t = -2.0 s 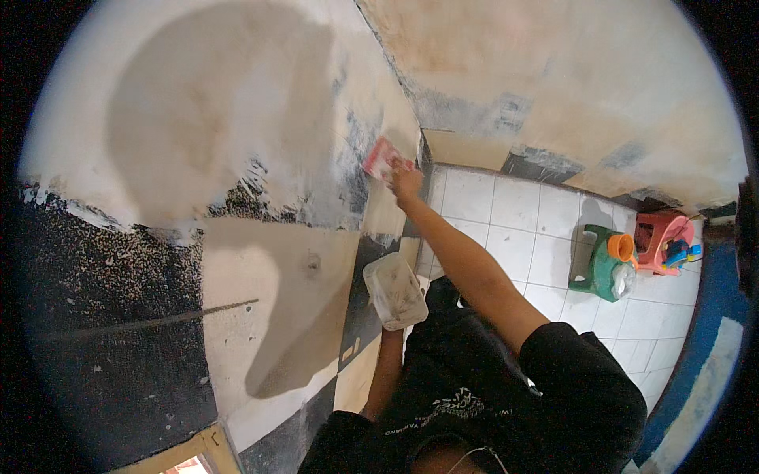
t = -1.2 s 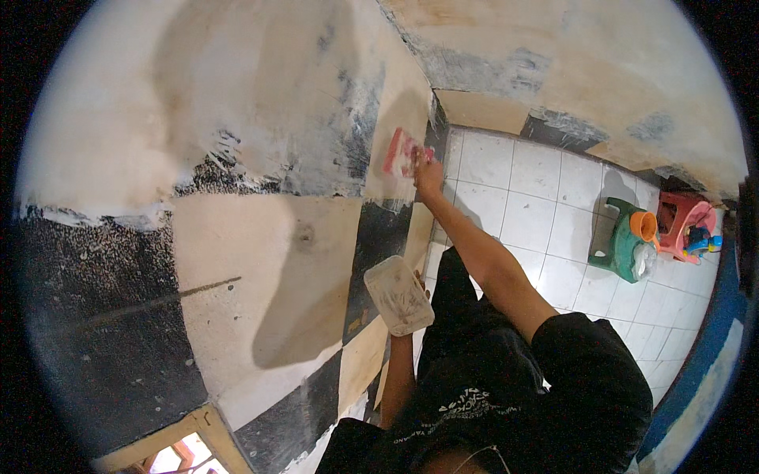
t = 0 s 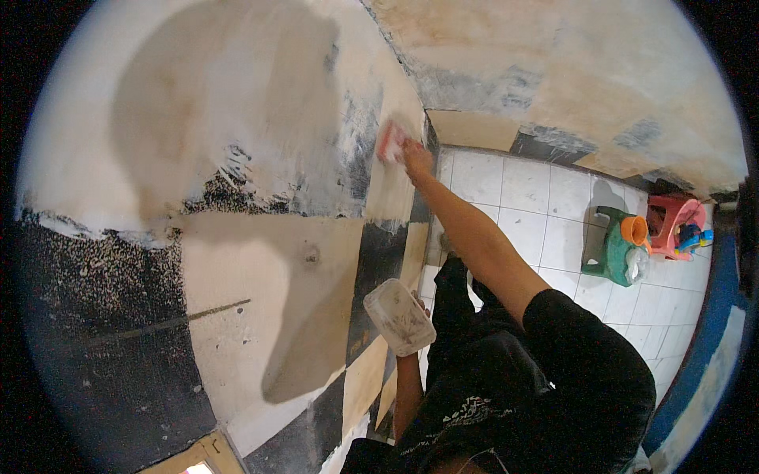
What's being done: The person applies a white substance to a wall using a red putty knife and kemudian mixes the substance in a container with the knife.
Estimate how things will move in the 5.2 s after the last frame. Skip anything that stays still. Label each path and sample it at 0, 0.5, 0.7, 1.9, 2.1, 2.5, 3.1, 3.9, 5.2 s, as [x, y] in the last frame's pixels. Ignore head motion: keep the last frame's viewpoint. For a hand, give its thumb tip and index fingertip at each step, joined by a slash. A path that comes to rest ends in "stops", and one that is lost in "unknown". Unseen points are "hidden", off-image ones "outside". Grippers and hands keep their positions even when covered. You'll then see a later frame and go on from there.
red putty knife: [393, 143] [361, 100] [401, 136] [383, 142] [410, 155] [391, 154] [387, 127] [427, 185] [411, 188]
white rectangular plastic container: [400, 316] [396, 325] [393, 313] [400, 286] [399, 291] [394, 308] [389, 311] [400, 308] [402, 316]
left hand: [392, 311]/[401, 294] [376, 325]/[395, 302] [378, 311]/[397, 292] [387, 280]/[408, 267] [386, 289]/[402, 275] [375, 301]/[399, 284] [368, 311]/[395, 288] [381, 306]/[403, 285] [388, 312]/[402, 295]
right hand: [394, 140]/[395, 140] [375, 91]/[371, 101] [403, 134]/[407, 133] [390, 136]/[392, 144] [415, 147]/[413, 154] [400, 151]/[401, 166] [394, 127]/[395, 130] [436, 179]/[435, 184] [426, 187]/[422, 182]

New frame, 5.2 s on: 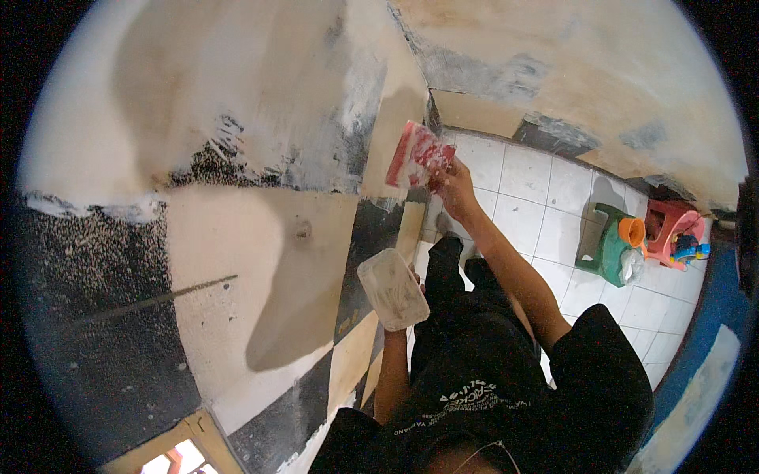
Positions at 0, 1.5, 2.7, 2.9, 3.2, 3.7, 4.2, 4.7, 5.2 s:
red putty knife: [419, 158] [491, 189] [510, 303] [537, 304] [534, 308] [608, 256] [633, 237] [641, 216] [612, 178]
white rectangular plastic container: [393, 289] [400, 271] [481, 267] [496, 286] [511, 271] [572, 241] [614, 237] [613, 213] [597, 180]
left hand: [378, 284]/[395, 268] [384, 273]/[400, 257] [439, 250]/[479, 230] [440, 276]/[481, 248] [471, 254]/[513, 236] [533, 215]/[573, 208] [605, 199]/[627, 198] [601, 173]/[619, 174] [580, 135]/[602, 148]
right hand: [434, 159]/[431, 153] [497, 189]/[489, 196] [521, 313]/[530, 303] [542, 316]/[551, 307] [550, 315]/[558, 307] [618, 260]/[621, 250] [645, 242]/[648, 233] [649, 224]/[654, 211] [628, 182]/[626, 175]

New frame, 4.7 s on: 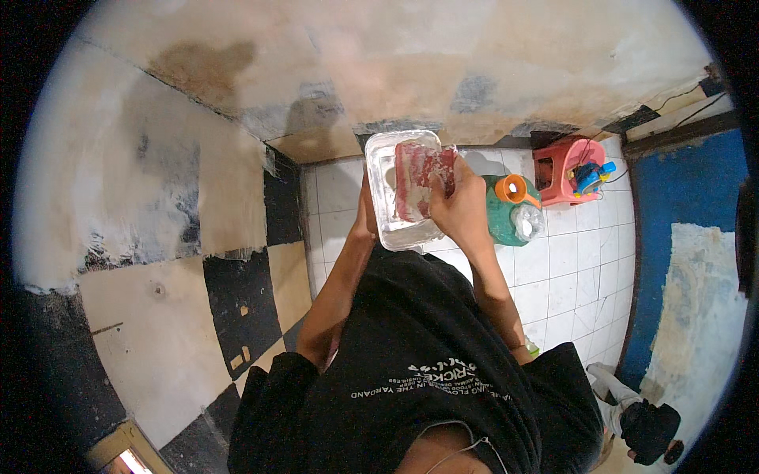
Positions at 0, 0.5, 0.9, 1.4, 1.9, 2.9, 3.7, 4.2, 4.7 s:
red putty knife: [423, 179] [375, 160] [365, 126] [353, 131] [333, 134] [333, 142] [282, 158] [285, 193] [273, 212]
white rectangular plastic container: [406, 190] [382, 167] [347, 143] [340, 142] [338, 140] [279, 199] [275, 244] [263, 269] [259, 292]
left hand: [370, 161]/[403, 150] [346, 136]/[382, 134] [306, 130]/[342, 117] [299, 131]/[334, 115] [305, 122]/[340, 114] [247, 199]/[273, 180] [252, 250]/[269, 233] [243, 266]/[261, 246] [242, 285]/[262, 271]
right hand: [437, 182]/[441, 166] [395, 155]/[392, 149] [379, 129]/[382, 118] [365, 134]/[366, 115] [343, 129]/[343, 121] [343, 144]/[339, 140] [284, 155]/[286, 160] [281, 195]/[281, 193] [272, 202]/[273, 207]

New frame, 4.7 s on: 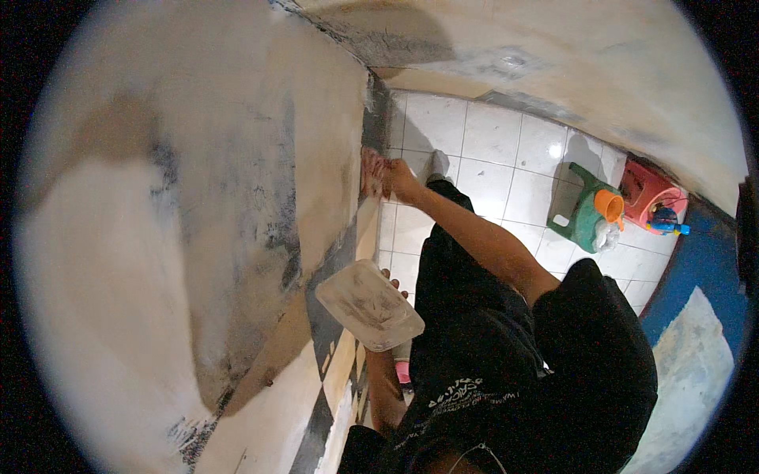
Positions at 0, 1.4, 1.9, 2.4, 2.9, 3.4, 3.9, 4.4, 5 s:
red putty knife: [375, 173] [366, 166] [389, 161] [379, 155] [385, 115] [358, 99] [561, 220] [610, 272] [608, 301]
white rectangular plastic container: [369, 306] [374, 314] [374, 324] [378, 313] [381, 312] [391, 305] [424, 252] [534, 243] [543, 293]
left hand: [347, 297]/[368, 271] [358, 310]/[375, 289] [360, 307]/[370, 297] [362, 305]/[378, 288] [371, 304]/[382, 287] [367, 302]/[389, 279] [395, 241]/[438, 221] [507, 235]/[539, 220] [515, 294]/[545, 282]
right hand: [376, 160]/[374, 164] [364, 173]/[362, 174] [386, 156]/[382, 162] [379, 154]/[377, 154] [391, 112]/[386, 113] [372, 91]/[363, 93] [586, 230]/[575, 208] [616, 287]/[618, 280] [611, 310]/[613, 303]

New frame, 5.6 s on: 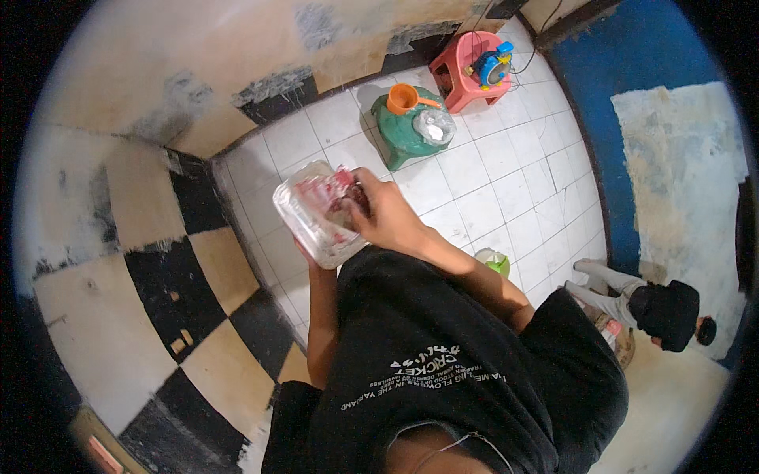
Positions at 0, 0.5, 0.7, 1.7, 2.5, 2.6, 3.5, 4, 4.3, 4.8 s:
red putty knife: [333, 198] [407, 179] [422, 156] [479, 114] [499, 84] [495, 84] [466, 111] [458, 116] [441, 151] [427, 144]
white rectangular plastic container: [321, 214] [403, 193] [418, 174] [457, 112] [460, 106] [459, 104] hidden hidden [429, 155] [414, 149]
left hand: [289, 214]/[317, 189] [355, 186]/[386, 166] [375, 164]/[404, 147] [431, 107]/[450, 96] [428, 97]/[448, 87] [428, 96]/[449, 86] unknown
right hand: [354, 204]/[356, 186] [437, 178]/[434, 162] [449, 153]/[451, 146] [536, 86]/[528, 93] [511, 74]/[510, 80] [501, 74]/[499, 76] [458, 117]/[460, 114] [460, 126]/[455, 121] [452, 103]/[449, 99] [418, 106]/[423, 111]

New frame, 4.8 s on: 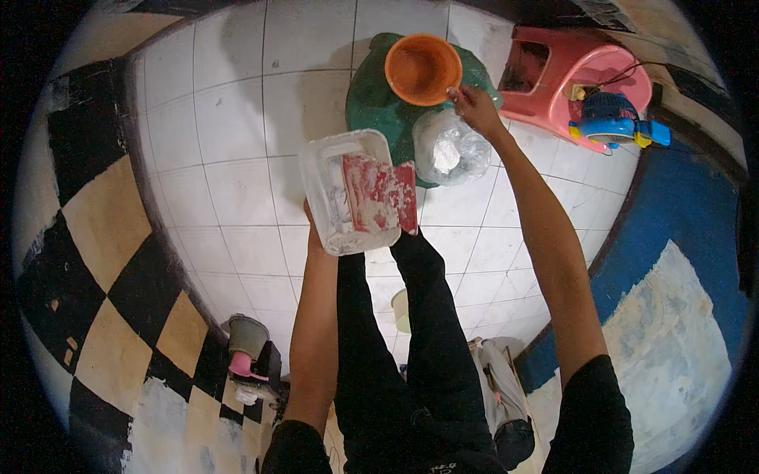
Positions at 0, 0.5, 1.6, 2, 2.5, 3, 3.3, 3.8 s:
red putty knife: [399, 200] [388, 162] [398, 161] hidden hidden hidden hidden hidden
white rectangular plastic container: [369, 197] [359, 161] [374, 158] hidden hidden hidden hidden hidden
orange plastic water dipper: [423, 70] [479, 88] [478, 126] [472, 124] [478, 126] [471, 130] [472, 130] [486, 104]
right hand: [451, 91]/[456, 101] [504, 145]/[499, 155] [502, 197]/[510, 188] [508, 195]/[508, 201] [511, 200]/[512, 204] [508, 202]/[509, 204] [508, 204]/[509, 208] [526, 176]/[511, 195]

